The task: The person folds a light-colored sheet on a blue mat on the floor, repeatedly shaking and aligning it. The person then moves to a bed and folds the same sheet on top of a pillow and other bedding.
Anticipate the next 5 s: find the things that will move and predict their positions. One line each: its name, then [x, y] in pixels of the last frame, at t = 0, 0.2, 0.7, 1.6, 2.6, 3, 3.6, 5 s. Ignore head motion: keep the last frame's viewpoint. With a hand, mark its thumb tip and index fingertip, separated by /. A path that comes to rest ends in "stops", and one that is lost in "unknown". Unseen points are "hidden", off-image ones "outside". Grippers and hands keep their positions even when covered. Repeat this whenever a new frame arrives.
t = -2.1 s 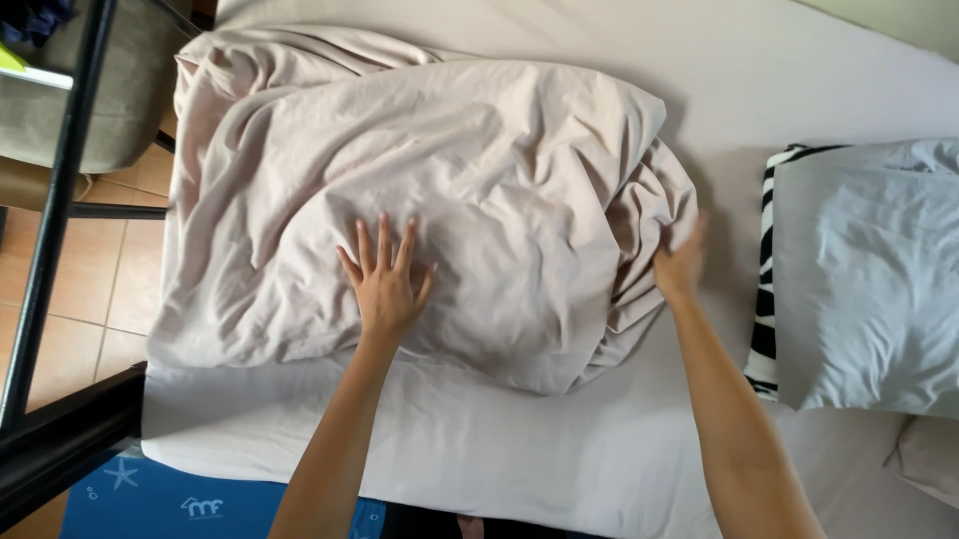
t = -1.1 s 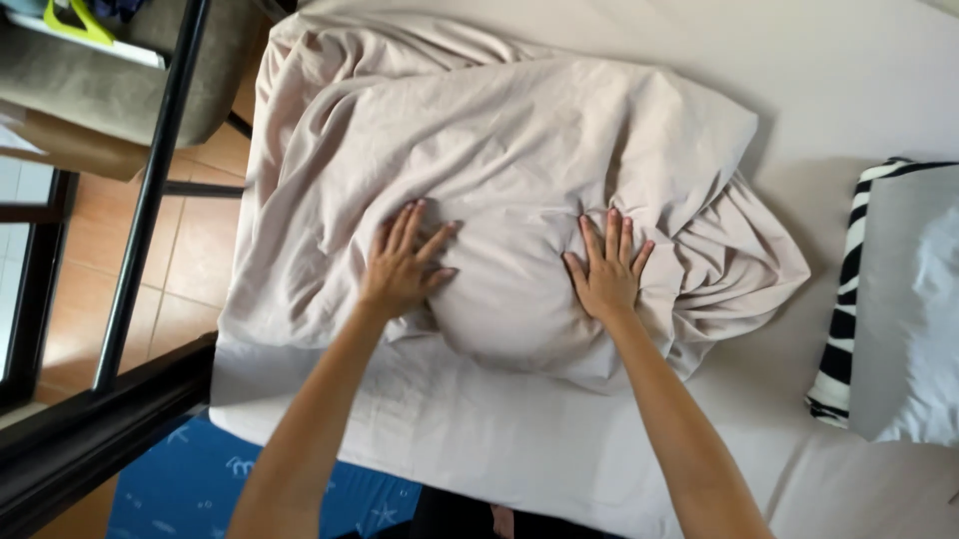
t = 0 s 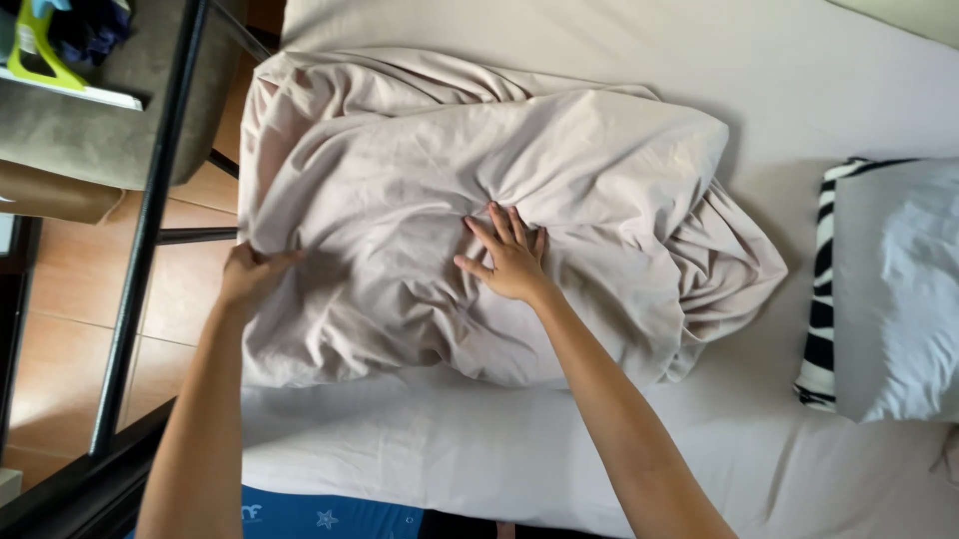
pale pink fitted sheet: [487, 222] [485, 218] [595, 224] [559, 227] [489, 232] [505, 232] [482, 241] [667, 243]
left hand: [306, 254]/[280, 243] [321, 236]/[321, 223] [788, 427]/[791, 333] [494, 362]/[453, 310] [290, 330]/[239, 330] [284, 316]/[256, 326] [259, 325]/[234, 345] [652, 302]/[647, 258]
right hand: [456, 274]/[472, 219] [472, 264]/[476, 225] [776, 234]/[754, 222] [697, 170]/[687, 149] [395, 332]/[405, 261] [656, 298]/[694, 291] [669, 348]/[674, 365] [751, 285]/[739, 273]

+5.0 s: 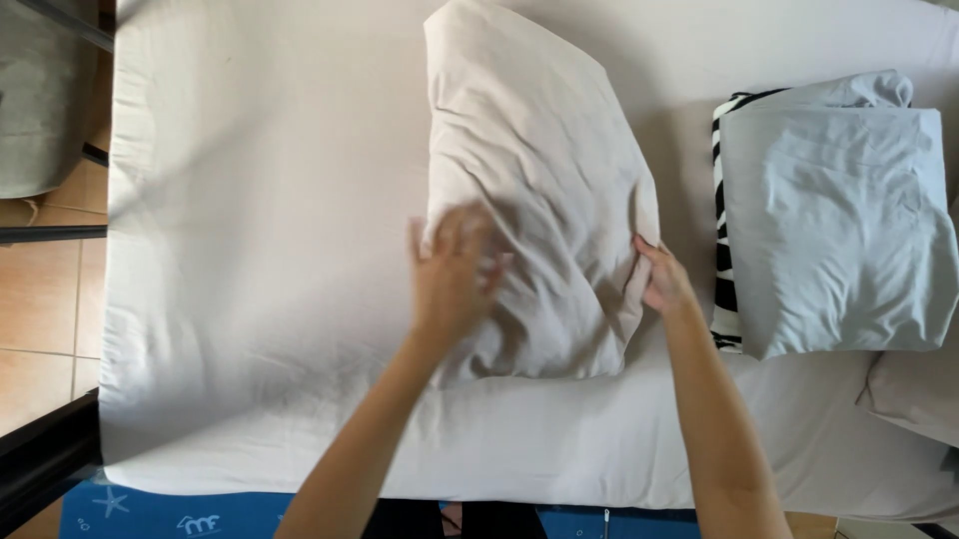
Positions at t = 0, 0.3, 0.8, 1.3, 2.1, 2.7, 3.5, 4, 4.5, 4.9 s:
pale pink fitted sheet: [536, 202] [568, 190] [546, 198] [534, 218] [535, 218] [543, 232] [543, 205] [546, 202] [532, 217] [532, 212]
left hand: [502, 260]/[491, 216] [514, 275]/[473, 209] [443, 251]/[419, 239] [402, 238]/[389, 233] [507, 297]/[490, 249] [468, 150]/[427, 131] [532, 213]/[536, 181] [515, 236]/[481, 185] [510, 284]/[488, 226] [481, 289]/[444, 233]
right hand: [639, 238]/[630, 228] [697, 200]/[692, 185] [503, 369]/[520, 324] [438, 368]/[436, 357] [662, 69]/[658, 78] [700, 162]/[683, 175] [664, 204]/[693, 192] [663, 233]/[695, 224] [554, 229]/[598, 197] [594, 275]/[635, 254]

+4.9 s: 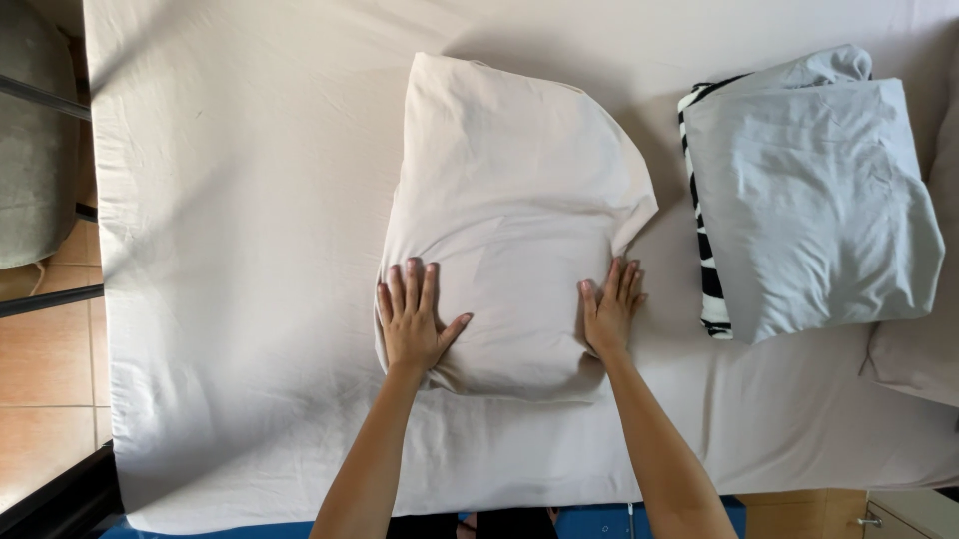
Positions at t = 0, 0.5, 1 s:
left hand: [470, 314]/[429, 263] [430, 276]/[378, 247] [486, 210]/[449, 133]
right hand: [582, 285]/[620, 260] [586, 249]/[624, 221] [549, 196]/[570, 160]

